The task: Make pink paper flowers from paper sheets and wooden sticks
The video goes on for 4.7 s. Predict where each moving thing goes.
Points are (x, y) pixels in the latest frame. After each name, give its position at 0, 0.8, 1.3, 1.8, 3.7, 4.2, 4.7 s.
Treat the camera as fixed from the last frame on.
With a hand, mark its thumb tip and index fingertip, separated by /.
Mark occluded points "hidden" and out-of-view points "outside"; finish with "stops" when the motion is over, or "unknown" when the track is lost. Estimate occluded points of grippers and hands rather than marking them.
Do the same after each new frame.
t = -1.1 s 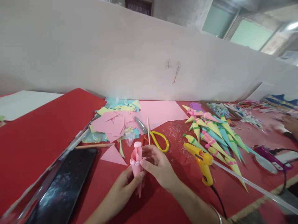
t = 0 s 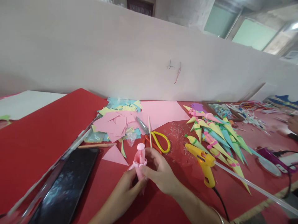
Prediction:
pink paper flower cone: (140, 167) (137, 164) (132, 161) (133, 161) (136, 157) (130, 156) (141, 165)
left hand: (149, 175)/(146, 183) (147, 171)/(143, 181) (141, 168)/(138, 177) (142, 167)/(139, 177) (139, 163)/(143, 163) (133, 164)/(138, 169) (146, 173)/(149, 166)
right hand: (140, 169)/(139, 155) (153, 152)/(148, 148) (152, 159)/(143, 157) (150, 165)/(141, 161) (152, 151)/(149, 151) (151, 152)/(149, 154) (150, 161)/(147, 164)

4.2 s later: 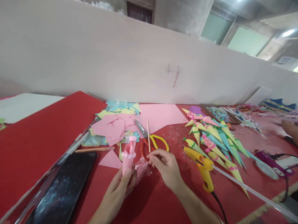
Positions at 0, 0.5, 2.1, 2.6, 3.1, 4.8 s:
pink paper flower cone: (128, 161) (140, 169) (138, 170) (138, 170) (139, 171) (141, 189)
left hand: (132, 169)/(136, 174) (144, 178)/(147, 171) (146, 173)/(144, 182) (147, 175)/(142, 184) (147, 177)/(146, 180) unknown
right hand: (150, 156)/(147, 159) (149, 166)/(146, 169) (142, 169)/(138, 166) (144, 168)/(148, 152) (142, 169)/(141, 153) (127, 208)/(124, 184)

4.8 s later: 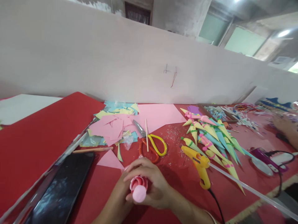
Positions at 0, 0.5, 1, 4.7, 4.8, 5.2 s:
pink paper flower cone: (139, 187) (141, 179) (138, 174) hidden hidden hidden
small plastic bag of pink pieces: (128, 170) (128, 170) hidden (141, 172) (141, 173) (136, 178)
right hand: (125, 205)/(122, 182) (123, 207)/(128, 182) (128, 198)/(129, 170) (193, 209)/(183, 187) (193, 209)/(183, 187) (147, 195)/(139, 176)

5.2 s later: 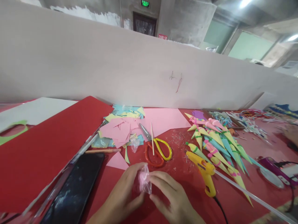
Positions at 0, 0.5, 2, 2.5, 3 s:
small plastic bag of pink pieces: (144, 179) (138, 182) (137, 179) (138, 178) (120, 175)
pink paper sheet: (159, 121) (159, 121) (154, 123) (152, 118) hidden
left hand: (139, 189)/(144, 167) (142, 186)/(142, 172) (131, 177)/(139, 168) (131, 178)/(140, 169) (159, 166)/(158, 156)
right hand: (154, 196)/(147, 177) (143, 202)/(137, 181) (164, 123)/(166, 122) (160, 112)/(162, 111) unknown

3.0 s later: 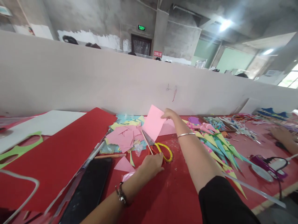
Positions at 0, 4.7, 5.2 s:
pink paper sheet: hidden (138, 172) (148, 158)
scissors with yellow and red handles: (155, 146) (159, 137) (159, 137)

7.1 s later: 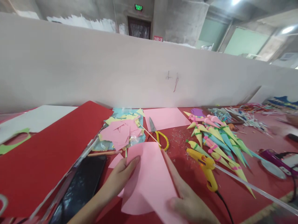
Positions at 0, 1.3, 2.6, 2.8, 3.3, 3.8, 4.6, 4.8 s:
pink paper sheet: (148, 180) (150, 173) (152, 174) (151, 176) (149, 175) (151, 176) (152, 180) (150, 180)
left hand: (143, 157)/(141, 168) (151, 154)/(151, 155) (150, 158)/(150, 158) (150, 159)/(148, 158) (150, 157)/(150, 160) (153, 162)/(153, 164) (153, 190)/(155, 195) (150, 188)/(154, 192)
right hand: (170, 192)/(163, 153) (158, 156)/(154, 152) (158, 157)/(157, 162) (159, 157)/(155, 160) (162, 153)/(155, 161) (167, 150)/(170, 164) (165, 154)/(169, 167) (163, 158)/(162, 171)

